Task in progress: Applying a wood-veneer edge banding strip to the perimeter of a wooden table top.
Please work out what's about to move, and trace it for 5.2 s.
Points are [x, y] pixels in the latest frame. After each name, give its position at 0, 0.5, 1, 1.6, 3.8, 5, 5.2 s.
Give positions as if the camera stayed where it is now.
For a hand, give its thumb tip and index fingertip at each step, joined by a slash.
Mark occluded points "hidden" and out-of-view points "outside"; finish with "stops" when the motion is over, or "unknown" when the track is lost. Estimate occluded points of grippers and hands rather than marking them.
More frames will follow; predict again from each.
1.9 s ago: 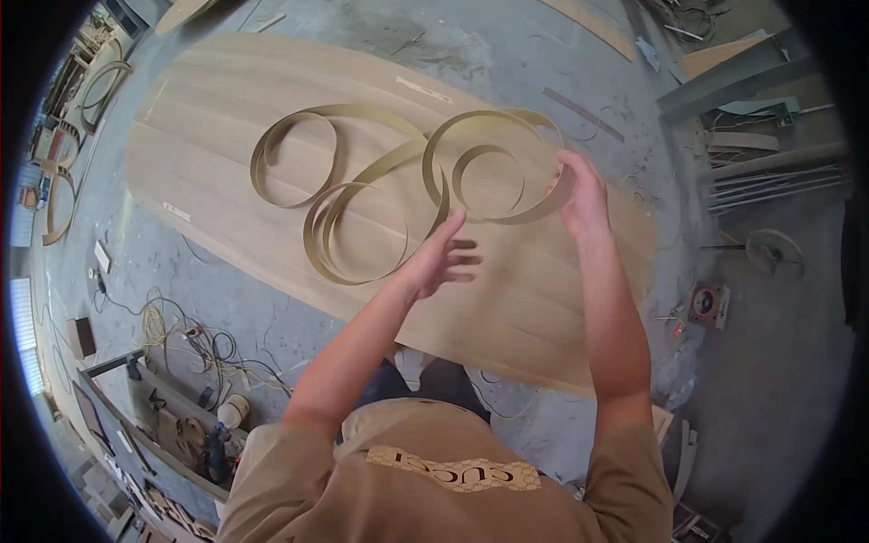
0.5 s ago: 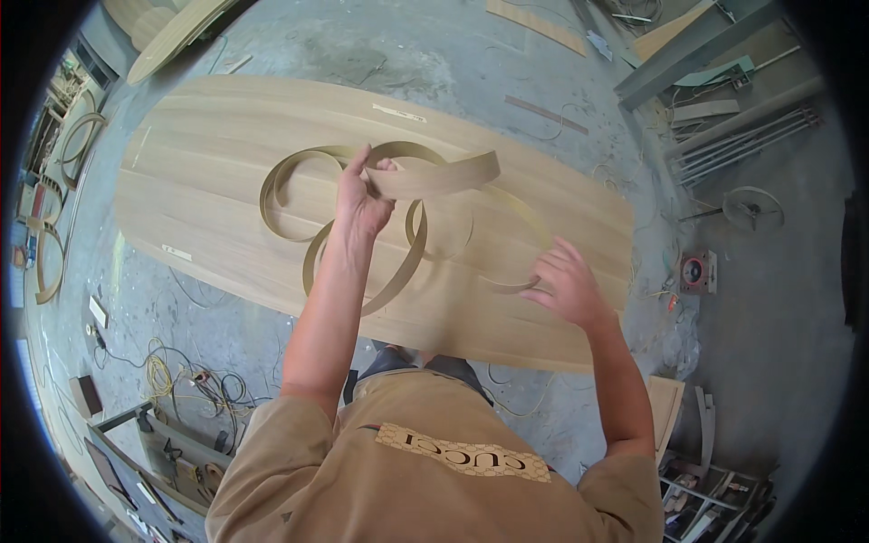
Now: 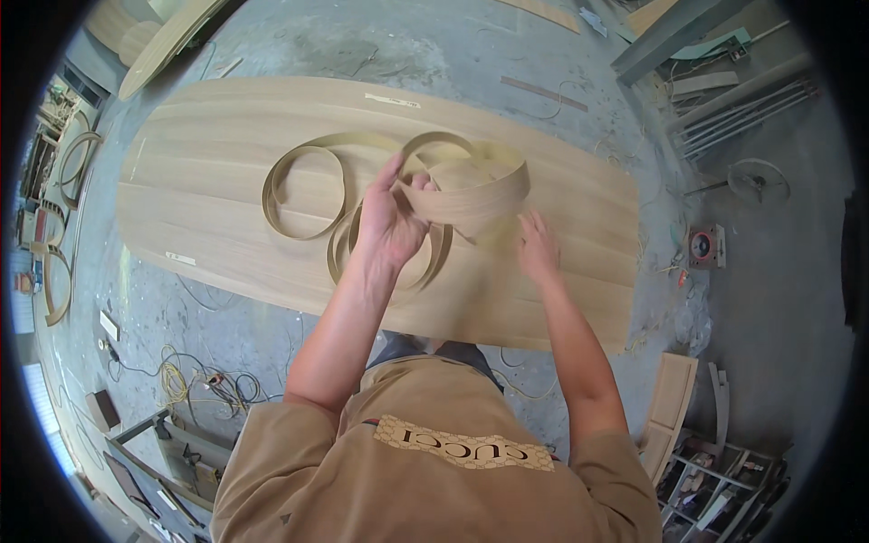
long curled wood-veneer edge banding strip: [401, 201] [400, 218] [442, 223] [425, 219] [458, 198] [475, 214] [550, 223]
left hand: [396, 158]/[415, 170] [539, 197]/[516, 182] [494, 218]/[491, 196] [354, 194]/[349, 174] [480, 17]/[472, 35] [494, 71]/[510, 66] [603, 141]/[628, 136]
right hand: [513, 238]/[517, 221] [516, 282]/[525, 236] [640, 226]/[650, 167] [711, 248]/[709, 216] unknown

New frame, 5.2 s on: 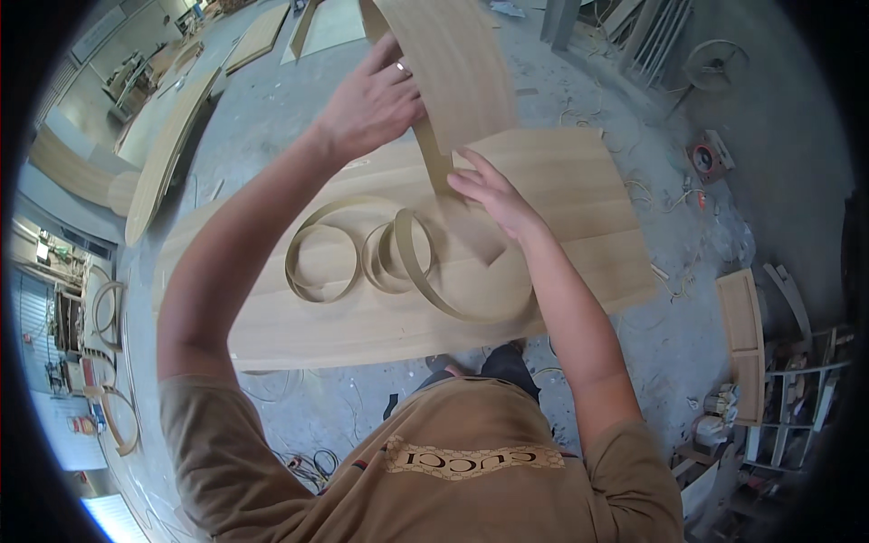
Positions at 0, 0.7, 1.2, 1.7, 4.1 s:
long curled wood-veneer edge banding strip: [428, 197] [539, 240] [598, 238] [540, 308] [493, 308]
left hand: [433, 111]/[450, 92] [535, 263]/[556, 231] [576, 203]/[569, 189] [677, 275]/[670, 247] [396, 371]/[376, 334]
right hand: [460, 168]/[461, 154] [636, 174]/[623, 182] [742, 262]/[726, 230] [825, 180]/[812, 142] [745, 252]/[739, 241]

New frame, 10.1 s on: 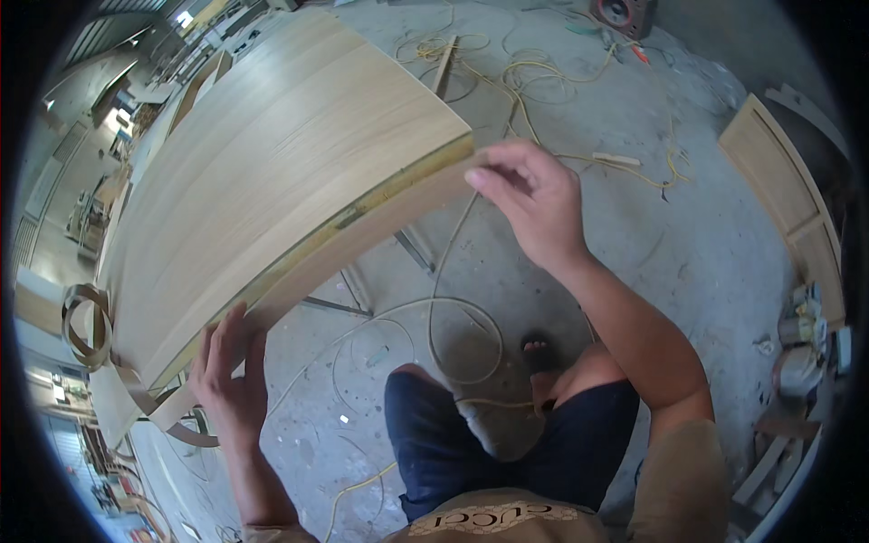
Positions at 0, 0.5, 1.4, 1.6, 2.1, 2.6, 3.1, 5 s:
long curled wood-veneer edge banding strip: [224, 333] [205, 363] [218, 345] [220, 344] [215, 352] [214, 352] [213, 345] [198, 365]
left hand: [256, 337]/[241, 305] [258, 318]/[247, 280] [253, 313]/[244, 278] [254, 314]/[245, 281] [255, 314]/[246, 283] [253, 313]/[247, 280] [257, 311]/[249, 283] [265, 310]/[255, 271]
right hand: [477, 174]/[484, 158] [477, 154]/[482, 134] [475, 148]/[483, 127] [475, 149]/[484, 126] [474, 147]/[484, 126] [476, 144]/[484, 123] [477, 142]/[486, 125] [492, 136]/[496, 119]

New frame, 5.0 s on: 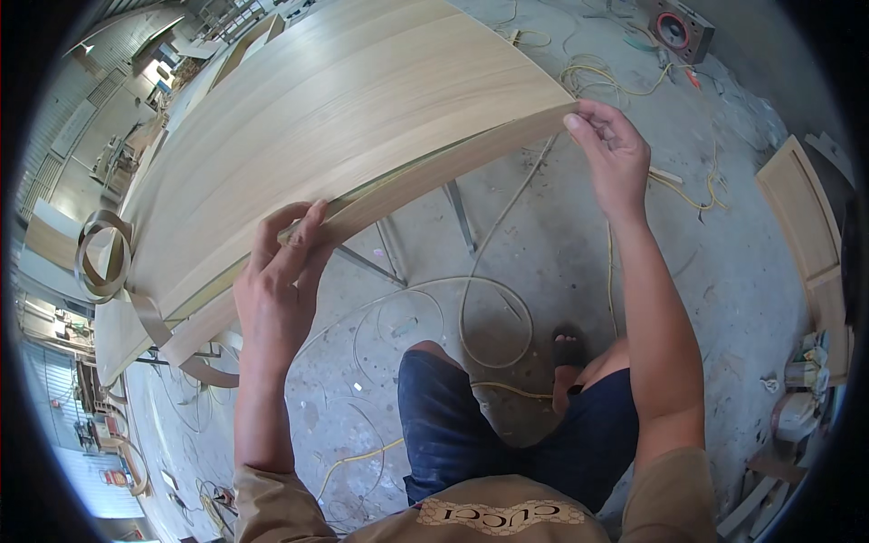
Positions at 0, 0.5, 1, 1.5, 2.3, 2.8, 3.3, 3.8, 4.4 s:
long curled wood-veneer edge banding strip: [238, 296] [233, 292] [236, 286] [223, 308] [200, 336] [202, 329] stops
left hand: [324, 248]/[325, 204] [322, 240]/[322, 196] [322, 233]/[322, 192] [323, 237]/[320, 193] [263, 279]/[267, 240] [263, 267]/[268, 228] stops
right hand: [570, 118]/[574, 104] [571, 118]/[576, 106] [558, 122]/[570, 89] [441, 170]/[426, 129] [456, 163]/[439, 122] [460, 158]/[444, 117] [338, 226]/[313, 179] [409, 192]/[373, 139] [389, 201]/[387, 194]

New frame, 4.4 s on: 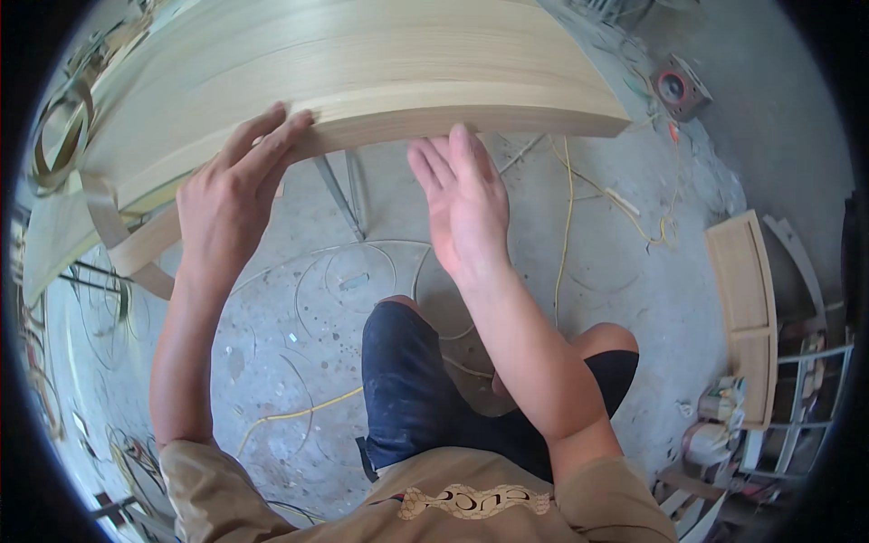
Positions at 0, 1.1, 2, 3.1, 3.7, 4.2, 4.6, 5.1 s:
long curled wood-veneer edge banding strip: [176, 220] [127, 245] [125, 268] [110, 161] hidden [58, 120] hidden hidden
left hand: [290, 154]/[312, 115] [272, 175]/[284, 125] [98, 273]/[111, 264] [166, 385]/[166, 360] [70, 256]/[69, 228] [70, 162]/[60, 159] unknown
right hand: [458, 136]/[442, 131] [460, 117]/[454, 80] [478, 150]/[461, 106] [127, 204]/[163, 135] unknown

